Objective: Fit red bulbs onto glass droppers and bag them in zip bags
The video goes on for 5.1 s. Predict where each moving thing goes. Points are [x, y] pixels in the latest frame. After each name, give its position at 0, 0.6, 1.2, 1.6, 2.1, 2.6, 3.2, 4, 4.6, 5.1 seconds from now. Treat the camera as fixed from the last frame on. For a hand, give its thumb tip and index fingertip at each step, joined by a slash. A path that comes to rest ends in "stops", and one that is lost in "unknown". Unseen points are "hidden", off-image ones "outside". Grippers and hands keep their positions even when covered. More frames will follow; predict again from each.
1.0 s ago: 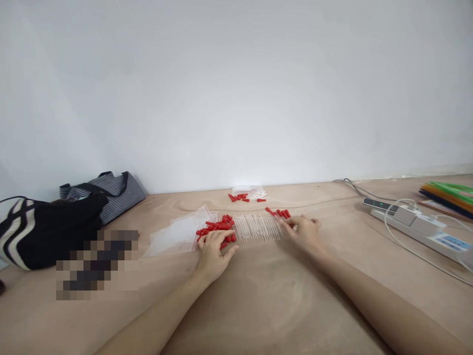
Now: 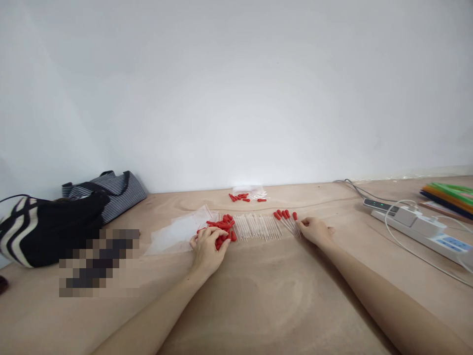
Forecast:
red rubber bulb: hidden [224, 226] [244, 253] [242, 258] [240, 257] [240, 249] [239, 251] [243, 258] stops
clear glass dropper tube: hidden hidden hidden [280, 226] [266, 252] [260, 247] [257, 251] [257, 257] stops
left hand: [226, 240]/[228, 238] [226, 228]/[230, 227] [245, 255]/[245, 249] [238, 261]/[242, 254] [241, 260]/[246, 254] [241, 251]/[244, 251] [242, 251]/[244, 252] [248, 258]/[249, 261] [250, 262]/[250, 265] [249, 260]/[254, 266]
right hand: [297, 221]/[298, 228] [295, 222]/[294, 224] [282, 225]/[282, 229] [282, 228]/[282, 232] [271, 257]/[274, 253] [266, 246]/[267, 251] [260, 253]/[259, 258] [261, 252]/[264, 265] [258, 254]/[260, 269] [257, 252]/[259, 270]

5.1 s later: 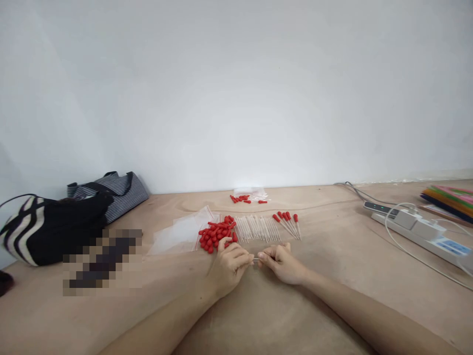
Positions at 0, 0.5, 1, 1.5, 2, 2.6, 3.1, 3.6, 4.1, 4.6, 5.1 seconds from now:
red rubber bulb: [246, 260] [249, 234] [285, 216] [286, 216] hidden hidden hidden hidden hidden hidden hidden
clear glass dropper tube: [259, 259] [265, 239] [291, 225] [292, 226] hidden hidden hidden hidden hidden hidden hidden
red rubber bulb: hidden hidden hidden hidden [221, 234] [238, 242] [244, 259] [245, 252] [245, 253] [244, 256] [240, 245]
clear glass dropper tube: hidden hidden hidden hidden hidden [275, 230] [267, 253] [264, 249] [260, 254] [257, 255] [259, 251]
left hand: [251, 261]/[255, 267] [243, 248]/[243, 233] [239, 249]/[240, 235] [233, 245]/[234, 235] [225, 234]/[223, 232] [234, 243]/[235, 242] [247, 261]/[249, 255] [246, 254]/[248, 255] [247, 255]/[249, 256] [247, 256]/[247, 261] [244, 246]/[245, 246]
right hand: [258, 253]/[260, 271] [274, 242]/[269, 244] [288, 225]/[293, 233] [285, 226]/[295, 238] [275, 226]/[280, 232] [274, 228]/[277, 235] [269, 257]/[272, 252] [267, 249]/[266, 252] [262, 255]/[260, 259] [263, 256]/[258, 260] [263, 250]/[261, 257]

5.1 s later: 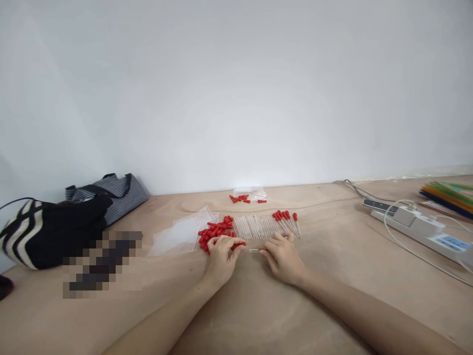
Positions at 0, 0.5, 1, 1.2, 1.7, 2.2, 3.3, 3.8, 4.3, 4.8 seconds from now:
red rubber bulb: [239, 245] [242, 249] [244, 255] [245, 257] [247, 257] [244, 256] [287, 216] [287, 215] hidden hidden
clear glass dropper tube: [258, 250] [258, 249] [257, 254] [256, 256] [257, 256] [258, 255] [291, 225] hidden hidden hidden
red rubber bulb: hidden hidden hidden hidden hidden hidden hidden hidden [227, 238] [246, 254]
clear glass dropper tube: hidden hidden hidden hidden hidden hidden hidden hidden [274, 226] [265, 253]
left hand: [243, 246]/[245, 245] [247, 249]/[249, 250] [249, 254]/[250, 257] [251, 256]/[251, 260] [254, 258]/[253, 260] [248, 256]/[246, 259] [237, 250]/[238, 245] [230, 244]/[228, 242] [229, 238]/[230, 239] [240, 258]/[244, 256]
right hand: [263, 249]/[261, 256] [260, 249]/[259, 257] [261, 254]/[258, 259] [261, 255]/[258, 262] [257, 254]/[258, 266] [264, 255]/[266, 263] [287, 221]/[288, 225] [277, 225]/[280, 233] [276, 221]/[279, 232] [271, 255]/[276, 257]

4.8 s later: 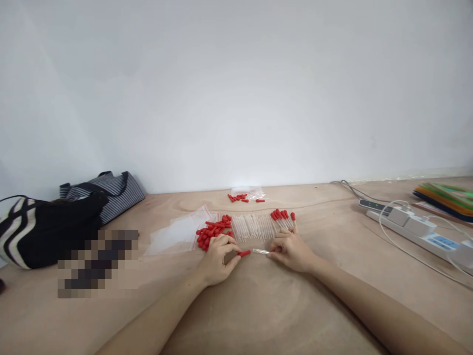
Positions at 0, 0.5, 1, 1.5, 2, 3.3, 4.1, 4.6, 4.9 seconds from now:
red rubber bulb: [245, 253] [247, 253] [244, 247] [242, 248] [241, 252] [247, 258] [246, 231] [285, 215] [286, 214]
clear glass dropper tube: [263, 252] [262, 250] [261, 246] [257, 249] [255, 251] [255, 258] [261, 236] [291, 224] hidden
left hand: [239, 257]/[242, 255] [250, 256]/[252, 256] [244, 250]/[247, 248] [245, 250]/[248, 249] [245, 252]/[248, 254] [249, 259]/[251, 263] [240, 246]/[243, 233] [228, 244]/[228, 239] [229, 241]/[228, 237]
right hand: [269, 254]/[274, 256] [263, 252]/[263, 253] [266, 247]/[264, 250] [261, 251]/[257, 255] [263, 251]/[254, 253] [256, 253]/[257, 267] [264, 244]/[261, 247] [293, 224]/[292, 228] [289, 223]/[289, 225]

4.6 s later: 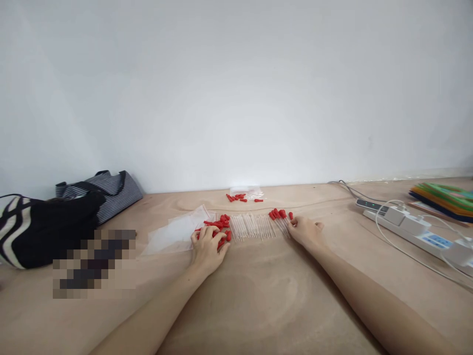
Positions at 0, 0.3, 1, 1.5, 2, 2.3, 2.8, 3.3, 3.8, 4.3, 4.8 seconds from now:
red rubber bulb: hidden hidden [222, 236] [243, 258] [242, 251] [240, 249] [240, 251] [243, 256] [245, 259] [240, 255] [270, 214]
clear glass dropper tube: hidden hidden [270, 227] [263, 252] [262, 248] [256, 249] [254, 252] [254, 255] [254, 259] [254, 254] [280, 224]
left hand: [226, 243]/[226, 239] [227, 241]/[226, 237] [226, 235]/[227, 234] [241, 263]/[246, 256] [243, 253]/[246, 255] [242, 251]/[243, 252] [243, 251]/[246, 255] [247, 255]/[247, 260] [249, 259]/[249, 264] [246, 257]/[246, 255] [232, 247]/[232, 233]
right hand: [290, 223]/[290, 227] [286, 223]/[287, 225] [274, 225]/[274, 228] [270, 254]/[273, 255] [265, 248]/[264, 251] [262, 250]/[261, 254] [258, 254]/[254, 256] [259, 254]/[256, 258] [257, 254]/[257, 267] [257, 254]/[257, 258] [282, 225]/[281, 231]

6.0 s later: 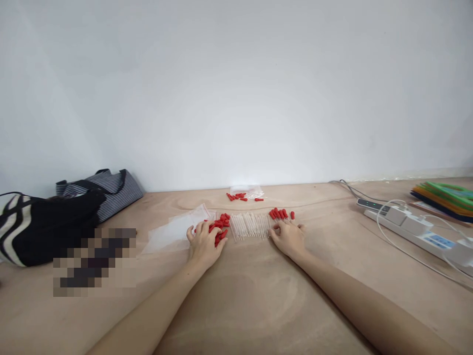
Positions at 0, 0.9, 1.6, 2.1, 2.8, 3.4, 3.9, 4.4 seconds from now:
red rubber bulb: [220, 237] [244, 255] [240, 251] [231, 247] [236, 245] [236, 244] [237, 251] [240, 253]
clear glass dropper tube: hidden hidden [273, 226] [259, 248] [255, 239] [250, 244] [251, 248] [252, 251]
left hand: [223, 238]/[221, 235] [244, 257]/[248, 251] [244, 252]/[244, 257] [232, 248]/[235, 249] [236, 249]/[238, 246] [238, 245]/[242, 246] [243, 251]/[244, 254] [245, 253]/[245, 256]
right hand: [271, 229]/[275, 232] [280, 229]/[280, 235] [284, 234]/[281, 237] [275, 243]/[277, 246] [262, 240]/[262, 244] [255, 245]/[253, 251] [258, 247]/[254, 251] [259, 249]/[263, 260]

